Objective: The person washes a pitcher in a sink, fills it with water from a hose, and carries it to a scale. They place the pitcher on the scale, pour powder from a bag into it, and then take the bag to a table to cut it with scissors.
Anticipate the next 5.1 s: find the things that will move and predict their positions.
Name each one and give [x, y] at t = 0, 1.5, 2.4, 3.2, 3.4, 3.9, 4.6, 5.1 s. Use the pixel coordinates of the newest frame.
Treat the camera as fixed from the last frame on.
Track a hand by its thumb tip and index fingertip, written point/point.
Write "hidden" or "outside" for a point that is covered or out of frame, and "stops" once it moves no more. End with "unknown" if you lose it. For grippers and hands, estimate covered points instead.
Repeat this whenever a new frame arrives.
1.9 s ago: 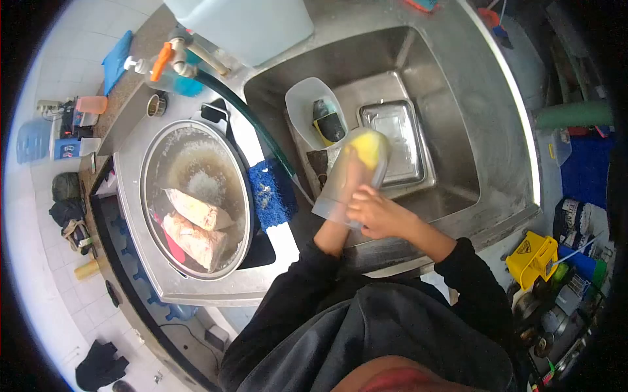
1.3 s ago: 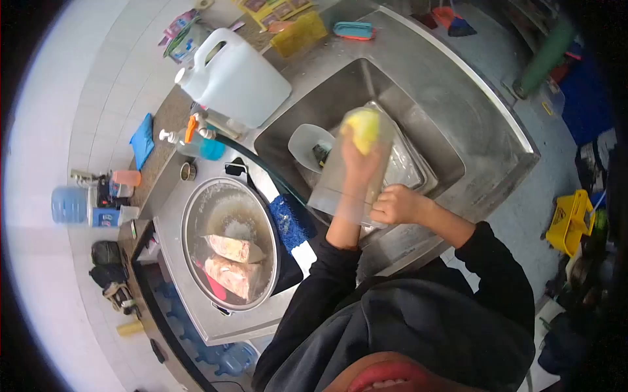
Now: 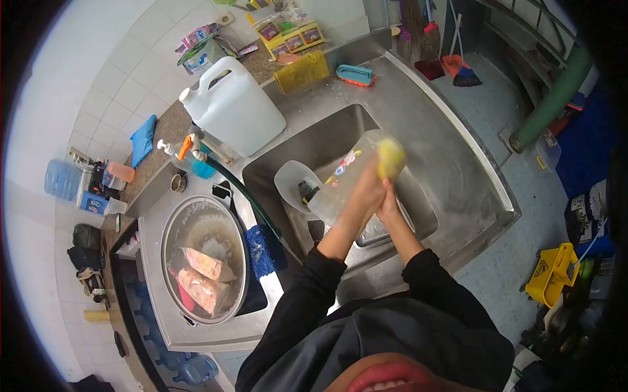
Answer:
clear plastic pitcher with flower print: [348, 178] [366, 174] [353, 167] [353, 232] [335, 236] [329, 248] [324, 244] [324, 244]
yellow sponge: [390, 158] [382, 184] [343, 194] [304, 187] stops
green hose: [245, 193] [245, 193] [245, 193] [245, 193] [245, 193] [245, 193] [245, 193] [263, 202]
left hand: [382, 168]/[376, 151] [369, 189]/[366, 178] [337, 208]/[333, 193] [289, 194]/[275, 190] [282, 233]/[275, 229] [294, 244]/[298, 239] [306, 236]/[309, 230] [316, 240]/[319, 234]
right hand: [383, 177]/[376, 164] [390, 171]/[373, 167] [378, 174]/[371, 166] [373, 206]/[364, 206] [356, 226]/[349, 223] [346, 246]/[345, 251] [277, 231]/[278, 215] [286, 226]/[289, 221]

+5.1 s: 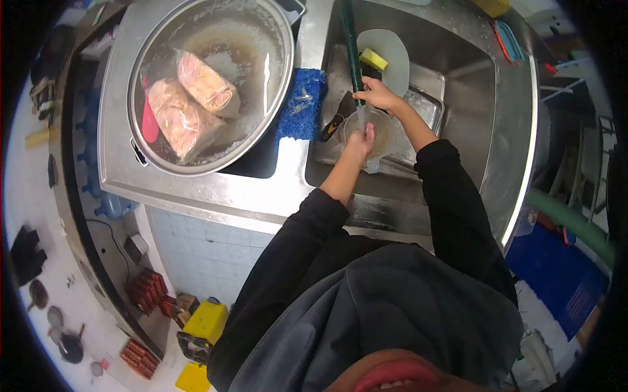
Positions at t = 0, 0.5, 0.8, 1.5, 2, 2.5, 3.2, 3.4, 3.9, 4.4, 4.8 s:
clear plastic pitcher with flower print: [371, 137] [371, 137] [371, 137] [371, 137] [371, 137] [371, 137] [370, 125] [371, 137] [416, 139] [401, 141] [388, 139]
green hose: [351, 51] [358, 28] [361, 27] [360, 45] [357, 46] [360, 52] [364, 46] [367, 43] [359, 46] [359, 37] [366, 39]
left hand: [359, 127]/[364, 122] [369, 120]/[371, 116] [377, 99]/[377, 95] [372, 95]/[377, 92] [366, 112]/[373, 115] [368, 85]/[359, 84] [381, 92]/[374, 87] [386, 92]/[380, 87] [380, 97]/[374, 92] [381, 89]/[374, 86] [391, 87]/[384, 84]
right hand: [354, 96]/[356, 91] [369, 98]/[374, 89] [392, 97]/[378, 99] [380, 113]/[377, 114] [356, 97]/[356, 94] [375, 98]/[368, 102] [371, 151]/[372, 146] [382, 143]/[381, 138] [400, 135]/[397, 132] [418, 126]/[413, 131] [426, 151]/[413, 143]

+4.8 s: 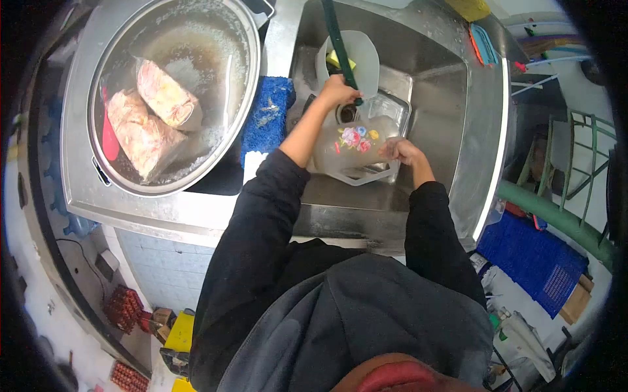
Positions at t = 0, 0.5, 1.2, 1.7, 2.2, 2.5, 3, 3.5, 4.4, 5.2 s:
clear plastic pitcher with flower print: [356, 145] [383, 147] [388, 157] [381, 138] [369, 142] [363, 139] [364, 146] [367, 143] [382, 152] [397, 144]
green hose: [338, 44] [342, 44] [338, 45] [335, 45] [347, 55] [354, 53] [356, 57] [341, 54] [356, 59] [350, 41]
left hand: [361, 94]/[354, 90] [374, 91]/[365, 87] [352, 96]/[345, 93] [346, 95]/[339, 88] [370, 102]/[366, 99] [378, 92]/[368, 93] [377, 99]/[369, 97] [361, 99]/[354, 95] [385, 98]/[382, 98] [386, 88]/[382, 87]
right hand: [395, 156]/[382, 149] [395, 154]/[388, 149] [384, 132]/[380, 129] [389, 151]/[381, 141] [386, 148]/[386, 146] [385, 144]/[385, 145] [386, 146]/[382, 141] [393, 141]/[386, 139] [420, 145]/[416, 147] [391, 149]/[396, 134]

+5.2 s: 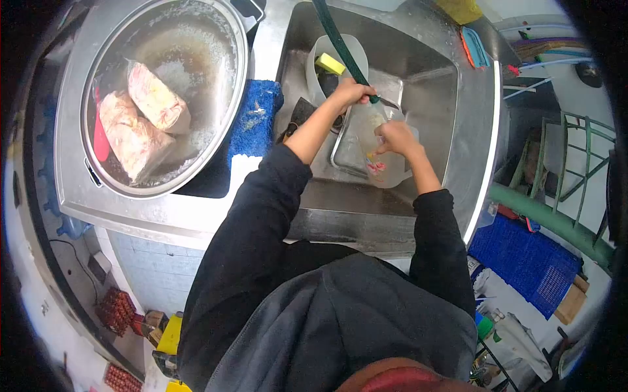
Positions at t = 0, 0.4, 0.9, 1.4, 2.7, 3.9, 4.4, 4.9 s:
clear plastic pitcher with flower print: [384, 147] [363, 149] [361, 147] [358, 156] [369, 152] [444, 108] [443, 132] [486, 244]
green hose: [339, 44] [338, 49] [329, 56] [330, 55] [317, 33] [309, 45] stops
left hand: [374, 91]/[370, 90] [371, 101]/[369, 100] [354, 104]/[351, 105] [358, 113]/[356, 106] [359, 99]/[356, 99] outside outside [450, 258]/[451, 238]
right hand: [378, 152]/[384, 138] [368, 159]/[373, 147] [365, 162]/[370, 152] [359, 129]/[374, 136] [360, 161]/[371, 143] [453, 152]/[440, 133] [440, 182]/[431, 172] [417, 289]/[417, 275]

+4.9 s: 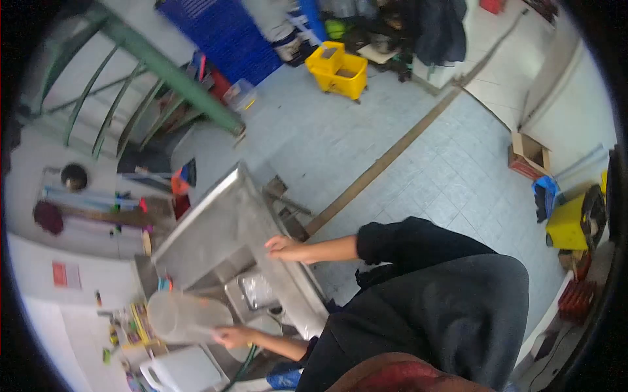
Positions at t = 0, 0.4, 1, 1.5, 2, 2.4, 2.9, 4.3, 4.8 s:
clear plastic pitcher with flower print: [188, 318] [278, 158] [472, 56] [514, 37] [530, 26] [543, 28] [533, 13] [541, 8] [538, 5]
left hand: [212, 330]/[210, 329] [278, 181]/[279, 185] [478, 51]/[473, 52] [506, 31]/[508, 30] [527, 24]/[527, 24] [539, 26]/[541, 29] [525, 10]/[522, 10] [539, 4]/[540, 4] [537, 1]/[536, 2]
right hand: [265, 254]/[266, 250] [504, 119]/[497, 123] [536, 162]/[539, 170] [528, 95]/[528, 95] [528, 22]/[529, 23] [540, 21]/[540, 23] [536, 11]/[536, 12] unknown

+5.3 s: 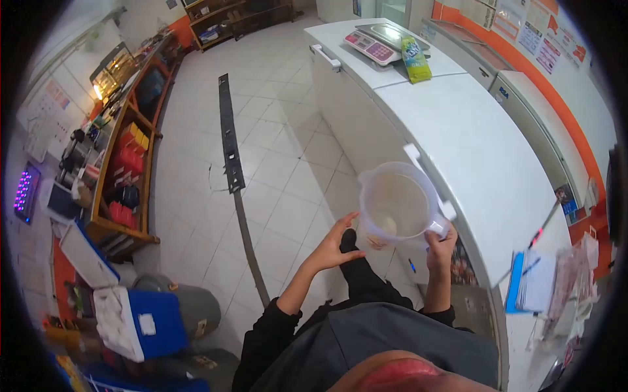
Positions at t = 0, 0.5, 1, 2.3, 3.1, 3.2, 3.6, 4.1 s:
clear plastic pitcher with flower print: [395, 206] [378, 9] [397, 14] stops
green and blue Nestea powder bag: [415, 59] [415, 59] [415, 59] [421, 54] [382, 44] [374, 36] [343, 33] [325, 13]
left hand: [362, 253]/[352, 215] [310, 137]/[306, 133] [310, 68]/[310, 67] [367, 57]/[375, 59] [372, 41]/[378, 52] [360, 35]/[369, 46] [326, 34]/[338, 42] [325, 13]/[337, 13]
right hand: [425, 229]/[432, 224] [381, 4]/[390, 5] [393, 9]/[401, 12] [436, 40]/[435, 42] [394, 11]/[390, 12] [382, 4]/[380, 6] outside [385, 56]/[397, 60]

